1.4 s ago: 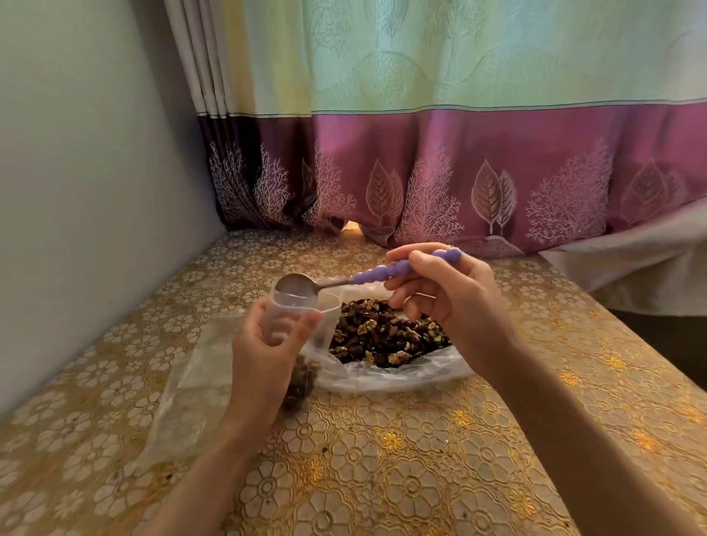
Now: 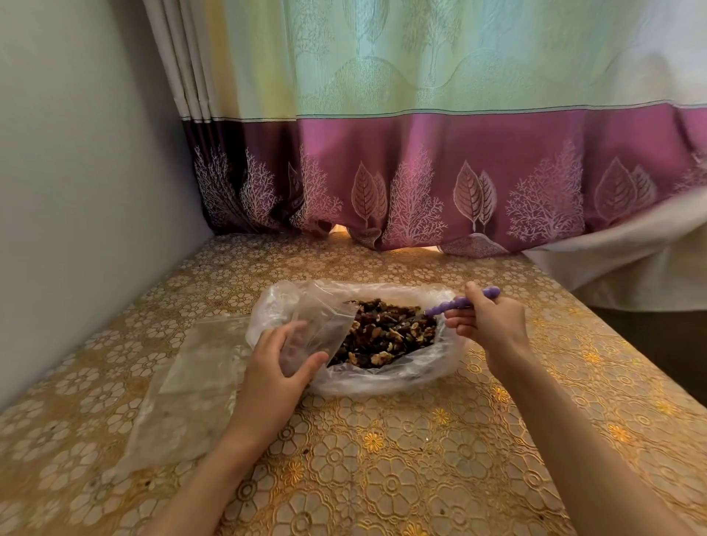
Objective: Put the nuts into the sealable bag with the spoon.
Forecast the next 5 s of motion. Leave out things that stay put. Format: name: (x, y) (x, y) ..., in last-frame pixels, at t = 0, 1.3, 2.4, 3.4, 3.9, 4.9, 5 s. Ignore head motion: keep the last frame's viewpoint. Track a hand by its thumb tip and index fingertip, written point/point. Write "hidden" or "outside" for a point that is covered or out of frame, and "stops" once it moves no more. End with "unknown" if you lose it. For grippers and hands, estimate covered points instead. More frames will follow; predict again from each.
metal spoon with purple handle: (433, 312) (376, 276) (431, 310) (387, 278) (371, 281) (434, 304) (432, 310)
right hand: (469, 283)/(452, 307) (423, 247)/(401, 268) (457, 295)/(441, 309) (432, 252)/(415, 275) (412, 262)/(392, 271) (464, 272)/(447, 295) (459, 279)/(445, 303)

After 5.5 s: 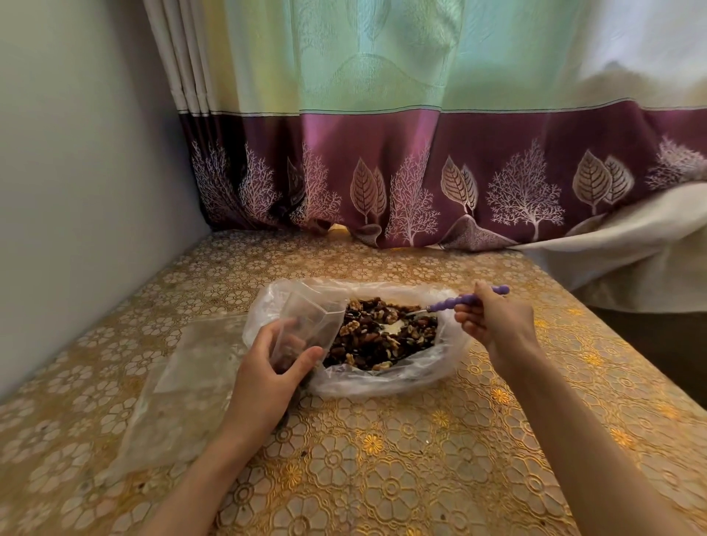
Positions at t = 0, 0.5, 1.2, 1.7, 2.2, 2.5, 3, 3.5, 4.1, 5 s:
metal spoon with purple handle: (437, 307) (389, 276) (423, 267) (462, 284) (445, 301) (447, 315) (445, 302) (390, 283) (387, 270) (421, 314)
right hand: (477, 280)/(462, 299) (439, 245)/(417, 267) (461, 252)/(443, 265) (483, 254)/(470, 273) (469, 264)/(456, 289) (479, 286)/(461, 309) (487, 283)/(468, 298) (437, 248)/(414, 280) (435, 246)/(412, 268) (452, 289)/(434, 311)

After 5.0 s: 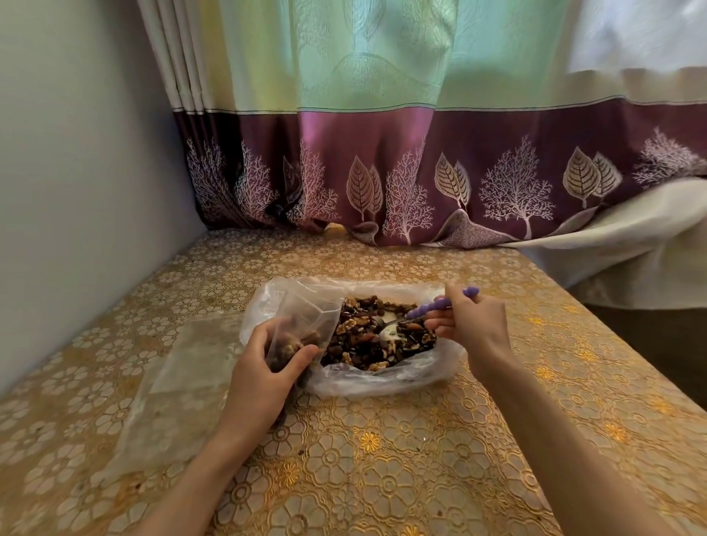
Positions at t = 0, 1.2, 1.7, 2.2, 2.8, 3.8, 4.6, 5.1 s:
metal spoon with purple handle: (418, 312) (362, 280) (378, 259) (430, 299) (415, 307) (355, 282) (415, 303) (395, 307)
left hand: (314, 348)/(296, 315) (317, 346)/(292, 312) (308, 340)/(294, 314) (304, 338)/(297, 322) (307, 337)/(300, 321) (311, 340)/(296, 322) (287, 320)/(286, 315) (310, 344)/(293, 320)
right hand: (448, 286)/(430, 308) (400, 241)/(378, 271) (429, 233)/(402, 255) (452, 267)/(438, 294) (443, 290)/(428, 306) (398, 256)/(379, 270) (438, 272)/(420, 300) (425, 293)/(402, 307)

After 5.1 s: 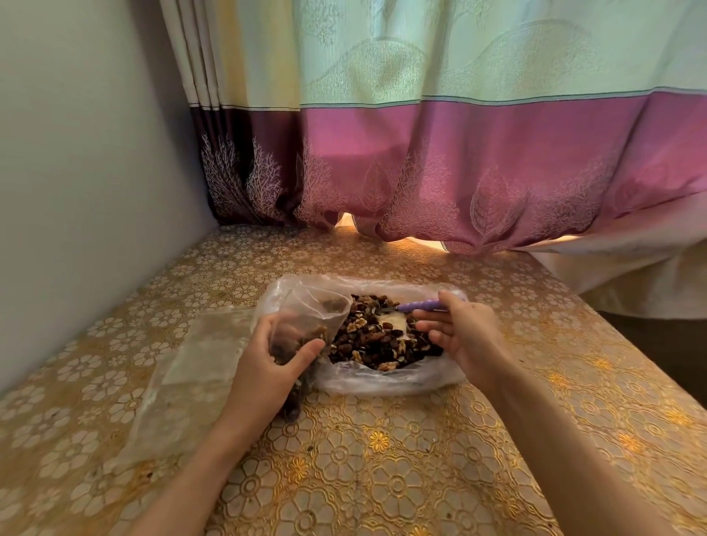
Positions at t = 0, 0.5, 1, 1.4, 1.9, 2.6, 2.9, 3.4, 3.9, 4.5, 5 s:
metal spoon with purple handle: (407, 307) (404, 266) (359, 277) (367, 254) (405, 281) (398, 309) (399, 311) (416, 288) (390, 268) (416, 267) (435, 298)
clear sealable bag with nuts: (304, 346) (303, 347) (292, 347) (278, 331) (265, 346) (289, 351) (283, 364) (314, 359) (313, 359) (306, 357) (305, 355)
left hand: (320, 341)/(304, 317) (335, 367)/(309, 324) (319, 352)/(297, 320) (308, 340)/(287, 306) (267, 299)/(263, 290) (309, 375)/(310, 321) (300, 392)/(309, 332) (332, 373)/(330, 335) (329, 362)/(334, 337) (318, 345)/(324, 342) (316, 347)/(320, 342)
right hand: (436, 295)/(414, 308) (459, 252)/(434, 267) (401, 260)/(378, 266) (426, 249)/(399, 249) (450, 254)/(426, 275) (420, 289)/(398, 311) (428, 293)/(404, 312) (464, 270)/(439, 287) (448, 234)/(420, 260) (468, 233)/(437, 258) (472, 265)/(448, 292)

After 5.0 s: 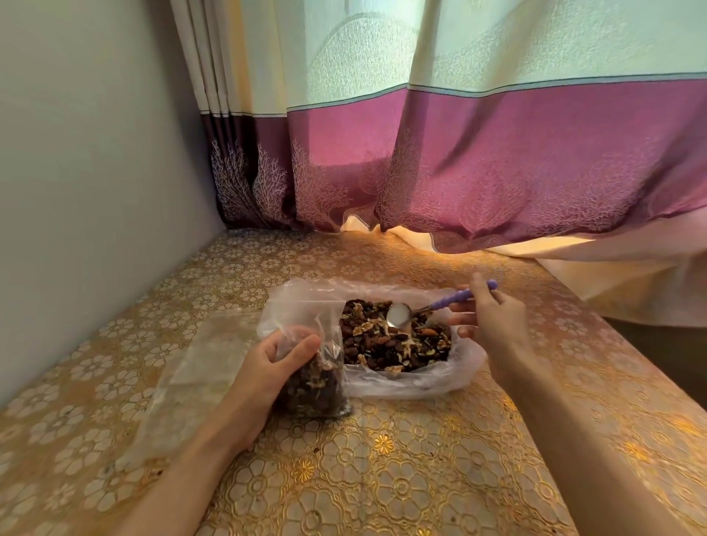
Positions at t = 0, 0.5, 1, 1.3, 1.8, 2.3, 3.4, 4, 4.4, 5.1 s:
metal spoon with purple handle: (439, 303) (421, 313) (414, 274) (379, 272) (407, 263) (450, 307) (421, 280) (376, 279) (437, 290) (410, 324)
left hand: (322, 349)/(325, 345) (322, 352)/(325, 343) (324, 352)/(327, 336) (326, 356)/(329, 336) (323, 351)/(325, 335) (325, 352)/(323, 336) (324, 345)/(332, 342) (332, 356)/(330, 337) stops
right hand: (475, 271)/(451, 297) (464, 289)/(443, 309) (476, 247)/(444, 270) (435, 235)/(406, 263) (463, 234)/(432, 260) (489, 262)/(466, 296) (478, 254)/(447, 277) (435, 244)/(406, 271) (474, 255)/(450, 287) (452, 290)/(430, 317)

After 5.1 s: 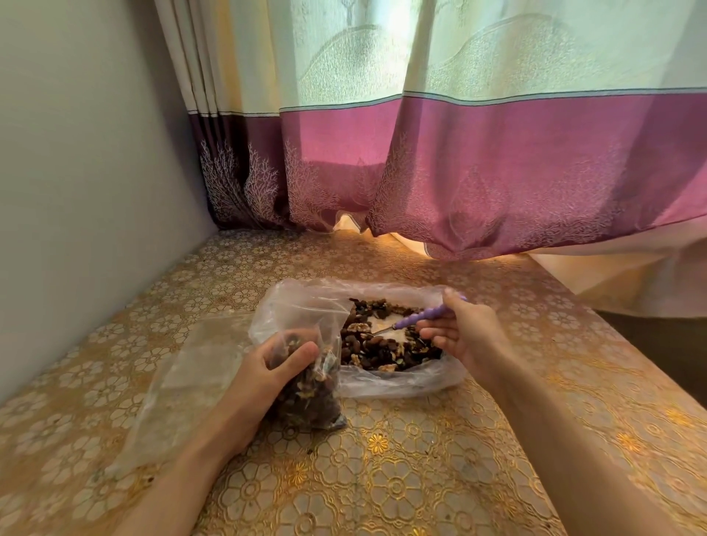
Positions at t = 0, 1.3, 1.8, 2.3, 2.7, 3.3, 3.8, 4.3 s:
metal spoon with purple handle: (404, 323) (371, 280) (410, 269) (430, 304) (403, 300) (404, 298) (378, 272) (390, 263)
left hand: (324, 346)/(327, 335) (328, 352)/(326, 332) (320, 358)/(326, 340) (325, 351)/(324, 351) (314, 354)/(319, 350) (312, 352)/(321, 343) (316, 351)/(320, 340) (310, 356)/(319, 340)
right hand: (445, 288)/(425, 316) (426, 240)/(397, 272) (465, 239)/(433, 264) (454, 266)/(443, 292) (429, 275)/(415, 296) (449, 282)/(429, 299) (439, 238)/(412, 266) (453, 230)/(427, 254)

